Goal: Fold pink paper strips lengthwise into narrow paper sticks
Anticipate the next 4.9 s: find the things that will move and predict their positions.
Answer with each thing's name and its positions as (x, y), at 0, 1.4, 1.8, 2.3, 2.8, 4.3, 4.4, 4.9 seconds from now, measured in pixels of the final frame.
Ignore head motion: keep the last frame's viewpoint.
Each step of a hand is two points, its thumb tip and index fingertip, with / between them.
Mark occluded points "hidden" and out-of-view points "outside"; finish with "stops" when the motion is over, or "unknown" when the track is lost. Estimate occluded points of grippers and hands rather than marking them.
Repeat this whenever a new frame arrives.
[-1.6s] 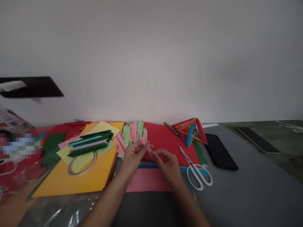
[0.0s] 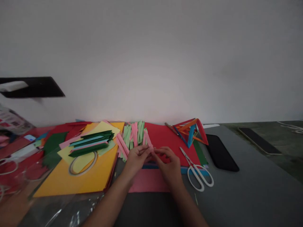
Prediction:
narrow folded pink paper stick: (150, 144) (146, 142) (144, 140) (141, 139) (141, 139) hidden hidden hidden
pink paper strip: (150, 180) (150, 180) (150, 180) (150, 180) (150, 180) (150, 180) (150, 180) (145, 175)
left hand: (153, 149)/(153, 148) (151, 146)/(153, 145) (151, 146)/(152, 145) (151, 146)/(152, 146) (154, 149)/(154, 150) (125, 138)/(126, 140) (126, 139)/(127, 140) (136, 141)/(138, 142)
right hand: (155, 153)/(154, 153) (155, 153)/(154, 156) (156, 153)/(155, 155) (155, 153)/(155, 152) (156, 153)/(156, 153) (139, 195)/(137, 170) (138, 194)/(137, 170) (136, 189)/(135, 170)

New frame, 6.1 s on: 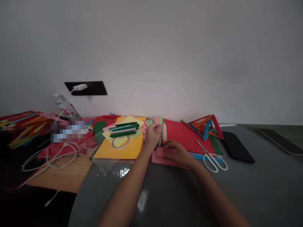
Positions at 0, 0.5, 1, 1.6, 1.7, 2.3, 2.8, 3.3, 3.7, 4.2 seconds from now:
pink paper strip: (168, 154) (170, 155) (180, 157) (171, 150) (174, 143) (175, 143) (174, 144) (173, 142) (177, 145) (179, 146)
left hand: (162, 126)/(163, 127) (163, 126)/(163, 128) (164, 127)/(164, 128) (165, 127)/(165, 128) (168, 128)/(168, 129) (188, 140)/(191, 137) (184, 134)/(190, 135) (182, 132)/(187, 137) (181, 132)/(184, 132) (181, 135)/(179, 128)
right hand: (163, 157)/(164, 153) (165, 157)/(162, 154) (157, 156)/(162, 153) (170, 139)/(170, 146) (178, 134)/(178, 141) (188, 128)/(187, 131) (183, 132)/(183, 133) stops

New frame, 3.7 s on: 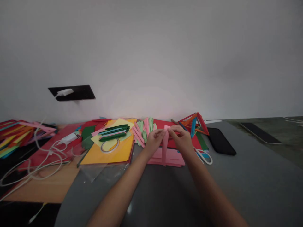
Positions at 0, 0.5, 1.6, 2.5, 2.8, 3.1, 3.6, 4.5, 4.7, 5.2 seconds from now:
pink paper strip: (165, 144) (166, 146) (166, 143) (167, 145) (168, 147) (166, 149) (167, 144) (170, 140) (167, 138) (165, 134)
left hand: (166, 131)/(170, 131) (167, 134)/(166, 128) (163, 130)/(162, 128) (163, 130)/(164, 128) (165, 132)/(166, 129) (164, 131)/(165, 129) (165, 132)/(166, 132) (166, 133)/(167, 134) (164, 132)/(165, 134) (164, 131)/(164, 133)

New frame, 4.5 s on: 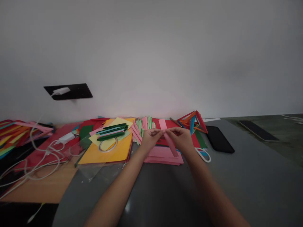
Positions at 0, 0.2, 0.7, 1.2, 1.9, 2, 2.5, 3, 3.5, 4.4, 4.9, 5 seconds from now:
pink paper strip: (169, 139) (165, 137) (163, 133) (161, 130) (158, 125) (158, 125) (158, 124) (155, 123) (156, 127) (165, 129) (169, 128) (171, 129)
left hand: (164, 131)/(165, 133) (162, 131)/(163, 132) (162, 130)/(163, 132) (161, 130)/(162, 132) (162, 130)/(163, 131) (162, 130)/(164, 131) (164, 132)/(166, 135) (164, 133)/(164, 135) (157, 125)/(158, 129) (158, 128)/(158, 130) unknown
right hand: (166, 131)/(165, 132) (165, 132)/(165, 133) (165, 131)/(165, 133) (165, 131)/(164, 134) (165, 131)/(164, 133) (165, 131)/(165, 133) (166, 130)/(166, 132) (165, 130)/(164, 133) (173, 130)/(171, 130) (175, 127)/(175, 126) (161, 135)/(160, 132) (160, 135)/(159, 134)

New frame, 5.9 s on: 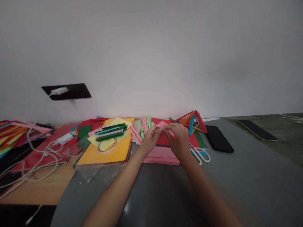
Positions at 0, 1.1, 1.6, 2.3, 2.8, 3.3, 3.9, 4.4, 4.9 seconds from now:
pink paper strip: (169, 129) (171, 129) (171, 128) (176, 126) (176, 125) (176, 125) (170, 124) (172, 125) (170, 126)
right hand: (165, 130)/(164, 130) (165, 130)/(167, 132) (165, 130)/(167, 132) (167, 128)/(166, 132) (168, 128)/(169, 131) (171, 127)/(171, 128) (174, 125)/(175, 124) (173, 126)/(175, 131) (170, 127)/(171, 131)

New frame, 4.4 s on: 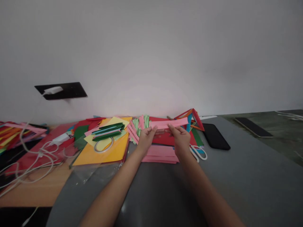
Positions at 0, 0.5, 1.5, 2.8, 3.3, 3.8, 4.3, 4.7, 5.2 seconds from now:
pink paper strip: (169, 124) (166, 125) (167, 124) (162, 127) stops
right hand: (170, 125)/(171, 130) (166, 126)/(168, 130) (166, 127)/(169, 128) (169, 126)/(170, 126) (174, 124)/(175, 124) (176, 124)/(177, 125) (183, 122)/(179, 123) (171, 126)/(172, 130) (180, 122)/(179, 125)

